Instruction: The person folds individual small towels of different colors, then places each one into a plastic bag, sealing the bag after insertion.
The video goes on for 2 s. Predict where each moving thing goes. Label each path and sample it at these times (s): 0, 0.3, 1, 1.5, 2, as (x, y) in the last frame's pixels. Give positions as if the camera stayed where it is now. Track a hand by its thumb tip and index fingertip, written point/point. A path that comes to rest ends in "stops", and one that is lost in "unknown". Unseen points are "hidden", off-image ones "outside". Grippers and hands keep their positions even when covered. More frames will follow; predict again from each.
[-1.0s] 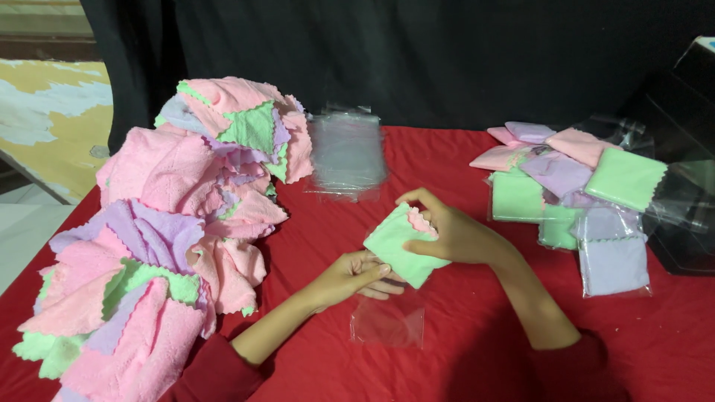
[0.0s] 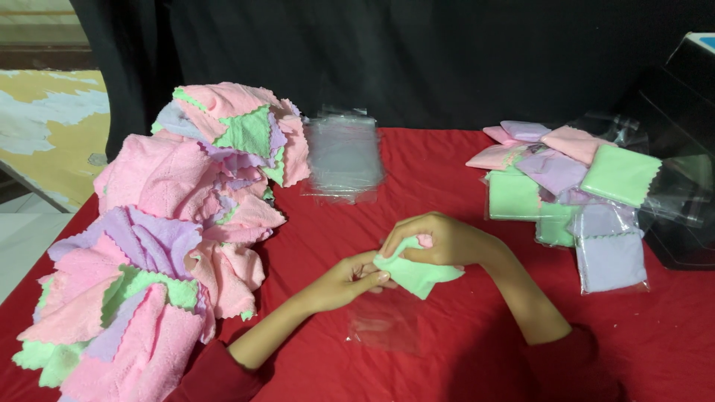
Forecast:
folded green and pink towel bundle: (416, 266) (410, 264) (392, 261) (384, 259) (374, 263)
clear plastic bag: (383, 317) (380, 313) (364, 309) (368, 298) (369, 284)
left hand: (387, 277)/(399, 258) (385, 276)/(397, 258) (386, 273)/(397, 259) (383, 267)/(391, 253) (373, 254)/(379, 242)
right hand: (399, 255)/(385, 256) (391, 260)/(374, 248) (396, 256)/(392, 223) (390, 249)/(398, 237) (389, 231)/(381, 251)

